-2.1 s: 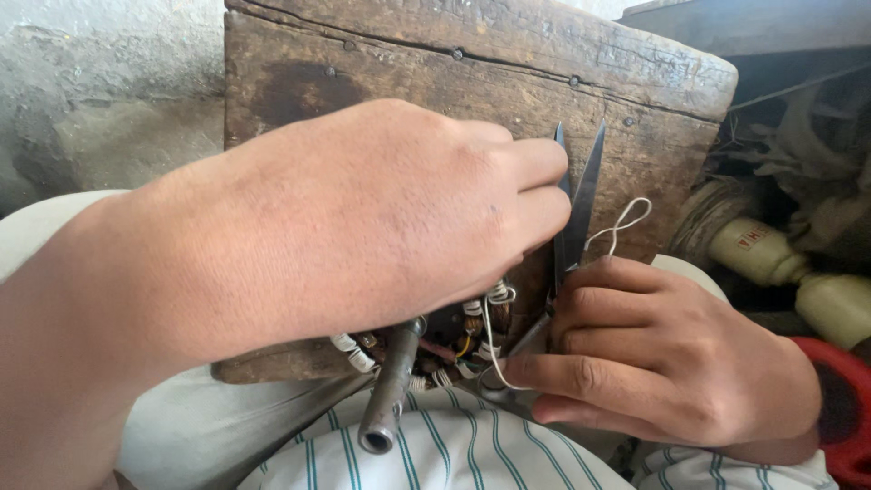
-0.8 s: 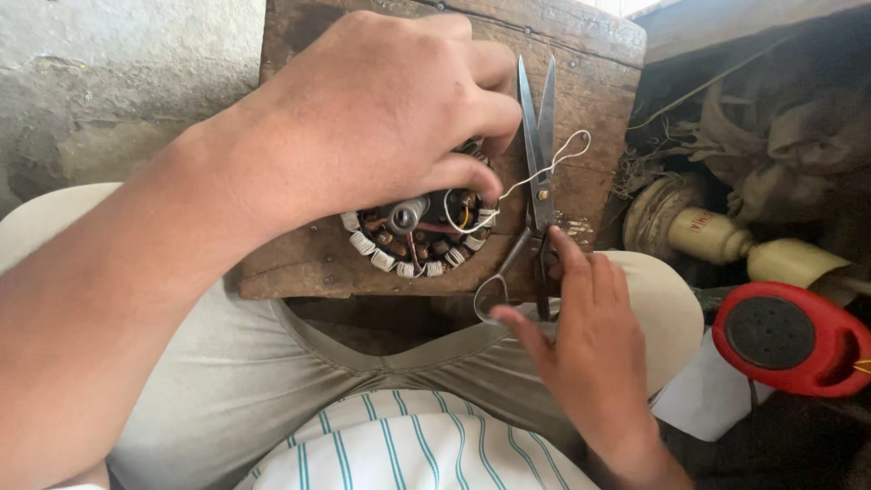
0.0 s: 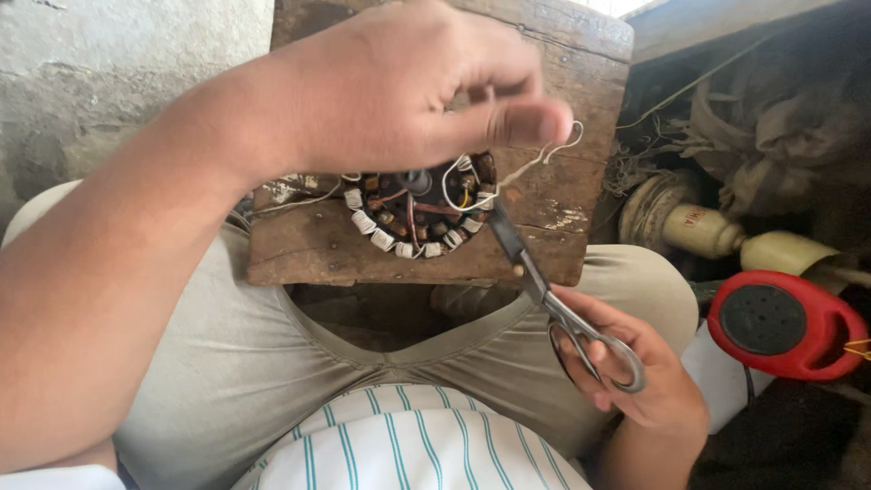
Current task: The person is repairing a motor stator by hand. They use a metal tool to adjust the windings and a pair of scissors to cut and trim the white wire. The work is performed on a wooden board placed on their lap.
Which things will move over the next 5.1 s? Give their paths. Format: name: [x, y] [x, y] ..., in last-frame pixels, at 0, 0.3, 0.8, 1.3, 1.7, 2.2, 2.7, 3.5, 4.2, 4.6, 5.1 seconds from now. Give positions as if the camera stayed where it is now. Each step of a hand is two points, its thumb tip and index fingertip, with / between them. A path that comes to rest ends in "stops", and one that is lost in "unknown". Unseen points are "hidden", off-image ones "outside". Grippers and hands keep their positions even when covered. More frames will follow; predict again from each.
large metal scissors: [525, 269] [594, 184] [589, 91] [573, 261] [581, 282] [586, 271] [615, 273] [605, 296] stops
white binding string: [514, 176] [477, 186] [440, 48] [356, 58] [308, 64] stops
left hand: [551, 134]/[502, 127] [530, 165]/[476, 132] outside/[508, 7] unknown
right hand: [594, 343]/[547, 289] [658, 314]/[616, 220] [652, 228]/[598, 110] [728, 318]/[561, 278] [746, 339]/[576, 301] [773, 311]/[586, 306] [795, 313]/[609, 304] [788, 323]/[615, 325] [782, 328]/[618, 324] [755, 336]/[608, 328] [772, 326]/[611, 326]

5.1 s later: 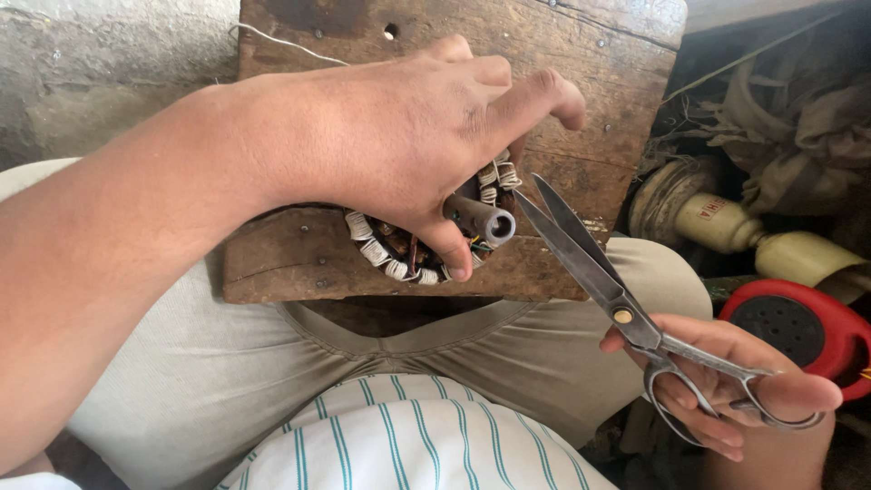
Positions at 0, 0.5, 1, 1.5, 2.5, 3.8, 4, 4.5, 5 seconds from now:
large metal scissors: [622, 314] [597, 303] [588, 302] [593, 308] [549, 317] [548, 325] [534, 318] [561, 325] [527, 309]
left hand: [462, 274]/[579, 103] [464, 260]/[560, 101] [465, 261]/[557, 103] [465, 263]/[564, 99] [467, 273]/[587, 110] [471, 224]/[593, 103] [473, 226]/[598, 103] [470, 256]/[596, 96] [464, 251]/[597, 109]
right hand: [813, 372]/[623, 341] [759, 369]/[582, 332] [714, 376]/[583, 342] [691, 429]/[640, 387] [671, 381]/[564, 388] [654, 394]/[548, 409] [615, 414]/[536, 391] [514, 395]/[548, 352] [575, 405]/[512, 361]

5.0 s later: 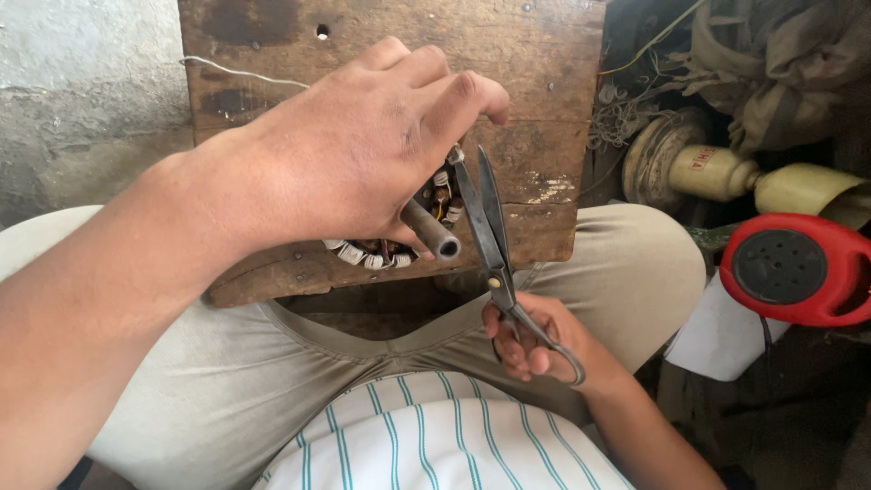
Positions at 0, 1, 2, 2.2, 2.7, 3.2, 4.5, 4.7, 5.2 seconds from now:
large metal scissors: [497, 282] [515, 275] [513, 272] [517, 272] [518, 269] [498, 257] [527, 219] [525, 156] [488, 92]
left hand: [423, 237]/[499, 99] [433, 253]/[500, 91] [432, 254]/[501, 92] [437, 254]/[505, 91] [434, 253]/[505, 84] [427, 254]/[505, 77] [420, 240]/[485, 50] [416, 233]/[476, 57] [387, 206]/[481, 65]
right hand: [543, 357]/[494, 332] [523, 374]/[519, 322] [525, 372]/[514, 318] [512, 370]/[527, 329] [538, 354]/[495, 293] [519, 353]/[500, 307] [515, 296]/[528, 282] [503, 241]/[557, 189] [467, 177]/[470, 141]

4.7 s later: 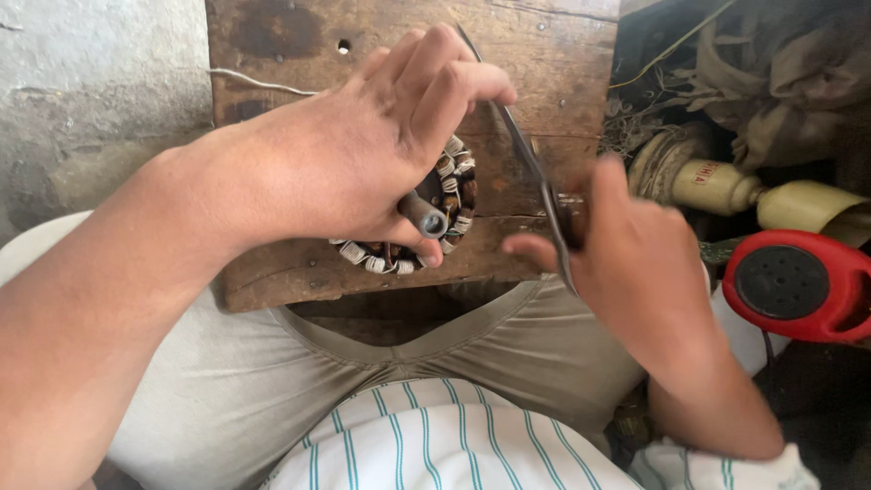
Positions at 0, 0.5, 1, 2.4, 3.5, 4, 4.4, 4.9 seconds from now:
large metal scissors: [536, 170] [495, 111] stops
round motor stator with shaft: [403, 203] [404, 203] [427, 192] [452, 171] [426, 177] [406, 186] [386, 187] [379, 200]
white binding string: [265, 84] [265, 84] [277, 86] [617, 94] [439, 165] [448, 185] [442, 185] [439, 196]
left hand: [429, 244]/[497, 77] [402, 217]/[501, 85] [447, 262]/[504, 92] [517, 142]/[539, 132] [308, 1]/outside [435, 177]/[435, 155] [424, 173]/[422, 155] [428, 191]/[421, 147]
right hand: [513, 254]/[568, 204] [482, 191]/[486, 157] [505, 171]/[512, 153] [810, 74]/[766, 69] [468, 179]/[465, 152] [471, 188]/[472, 163] [468, 180]/[464, 152] [476, 149]/[486, 135]

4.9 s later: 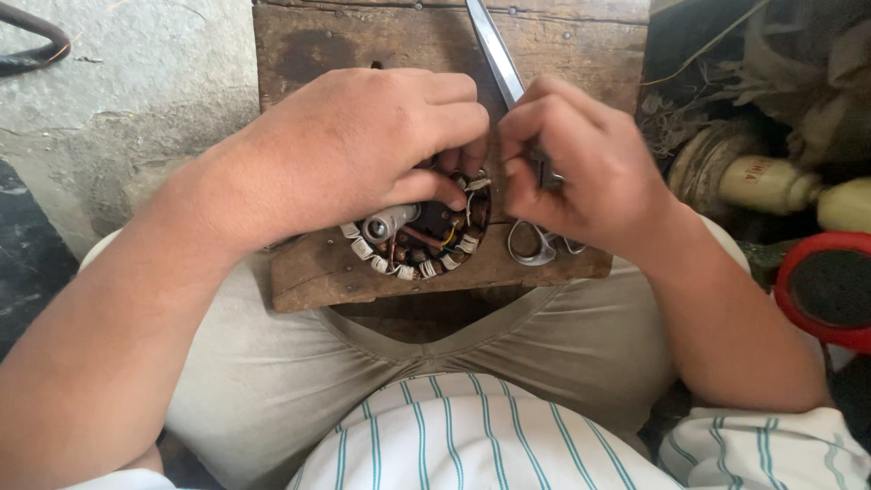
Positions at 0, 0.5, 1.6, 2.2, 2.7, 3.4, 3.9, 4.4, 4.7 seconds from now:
round motor stator with shaft: [415, 211] [423, 209] [483, 236] [492, 232] [496, 226] [482, 230] [457, 214] [415, 193] [394, 166]
left hand: [461, 199]/[454, 158] [475, 200]/[473, 174] [507, 213]/[512, 193] [474, 207]/[510, 173] [486, 189]/[498, 172] [486, 183]/[492, 161] [503, 257]/[467, 198] [504, 315]/[447, 246] [479, 186]/[466, 198]
right hand: [507, 157]/[516, 145] [503, 194]/[493, 151] [470, 288]/[490, 90] [459, 281]/[516, 81] [451, 287]/[530, 83] [451, 279]/[519, 82] [472, 267]/[497, 123] [500, 226]/[503, 196] [498, 216]/[504, 189]

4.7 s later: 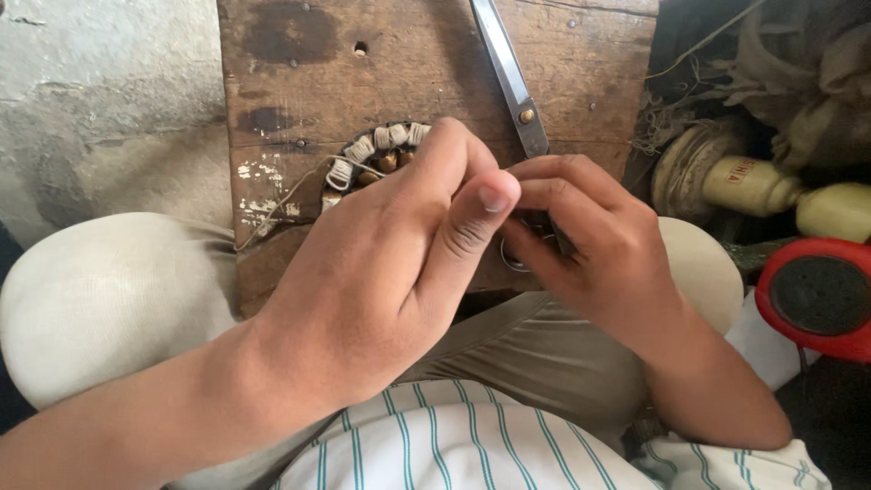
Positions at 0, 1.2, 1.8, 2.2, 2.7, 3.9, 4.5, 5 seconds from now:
round motor stator with shaft: [401, 192] [370, 198] [383, 189] [386, 186] [379, 188] [407, 206] stops
left hand: [502, 209]/[471, 210] [487, 187]/[468, 169] [477, 162]/[468, 161] [480, 162]/[470, 162] [502, 169]/[474, 170] [506, 187]/[481, 163] stops
right hand: [499, 223]/[507, 194] [489, 218]/[498, 180] [478, 254]/[491, 182] [479, 247]/[490, 187] [496, 198]/[501, 174] [467, 212]/[501, 178] [510, 202]/[537, 185] [480, 202]/[505, 168]

